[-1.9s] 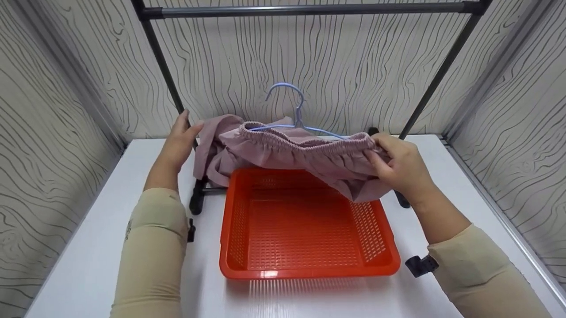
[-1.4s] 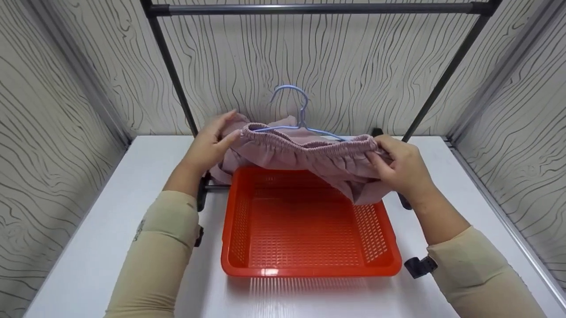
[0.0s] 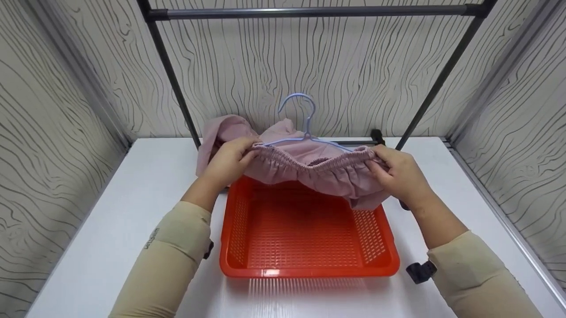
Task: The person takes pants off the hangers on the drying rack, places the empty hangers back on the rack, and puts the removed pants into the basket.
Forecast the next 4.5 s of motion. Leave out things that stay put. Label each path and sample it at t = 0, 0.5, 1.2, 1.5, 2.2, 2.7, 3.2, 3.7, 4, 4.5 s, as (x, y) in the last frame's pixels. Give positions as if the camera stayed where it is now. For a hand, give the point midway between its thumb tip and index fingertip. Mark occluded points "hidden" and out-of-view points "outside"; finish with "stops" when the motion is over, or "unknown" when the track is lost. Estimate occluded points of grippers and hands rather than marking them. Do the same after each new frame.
light blue wire hanger: (308, 137) (304, 137) (293, 133) (288, 133) (278, 131) (271, 127) (267, 126) (271, 120) (274, 117) (284, 114)
left hand: (269, 156) (265, 158) (254, 156) (250, 156) (241, 156) (235, 154) (234, 153) (236, 149) (239, 148) (249, 147)
right hand: (373, 166) (376, 167) (385, 167) (391, 166) (405, 165) (415, 164) (416, 166) (408, 166) (399, 169) (380, 171)

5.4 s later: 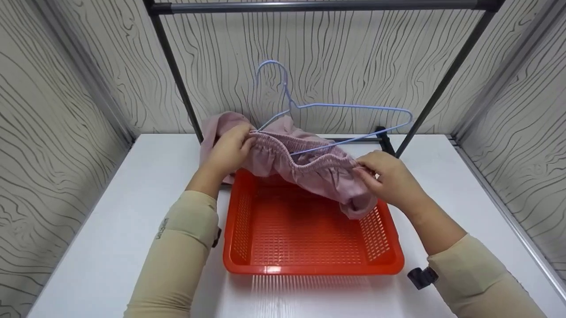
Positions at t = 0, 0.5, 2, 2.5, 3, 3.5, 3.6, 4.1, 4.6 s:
pink pants: (296, 165) (301, 166) (309, 173) (309, 174) stops
light blue wire hanger: (299, 108) (305, 116) (306, 132) (311, 129) (325, 125) (333, 124) (336, 123) (342, 126) (353, 125)
left hand: (263, 146) (267, 151) (269, 156) (267, 155) (266, 162) (264, 164) (265, 165) (262, 168) (260, 171)
right hand: (360, 176) (344, 203) (378, 149) (386, 149) (404, 144) (415, 141) (418, 141) (426, 141) (438, 141)

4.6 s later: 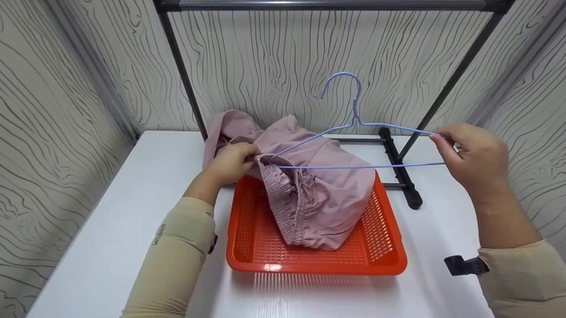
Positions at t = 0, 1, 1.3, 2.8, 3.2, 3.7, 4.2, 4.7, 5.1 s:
light blue wire hanger: (356, 125) (387, 88) (414, 59) (449, 51) (453, 47) (444, 56) stops
left hand: (264, 168) (264, 177) (265, 180) (269, 191) (269, 192) (269, 193) (269, 194) (270, 193) (263, 183)
right hand: (442, 143) (460, 134) (466, 128) (477, 125) (480, 122) (475, 125) (476, 120) (482, 116) (479, 112)

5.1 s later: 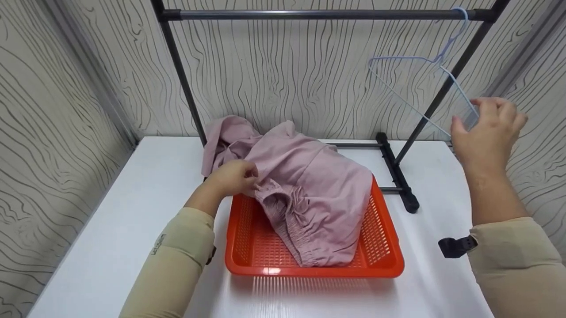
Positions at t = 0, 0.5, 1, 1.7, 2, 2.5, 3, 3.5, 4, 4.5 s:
left hand: (262, 187) (248, 171) (242, 167) (248, 181) (252, 176) (255, 173) (258, 175) stops
right hand: (472, 116) (435, 122) (407, 142) (376, 171) (366, 179) (371, 176) (376, 178) (380, 175) (379, 168) (367, 169)

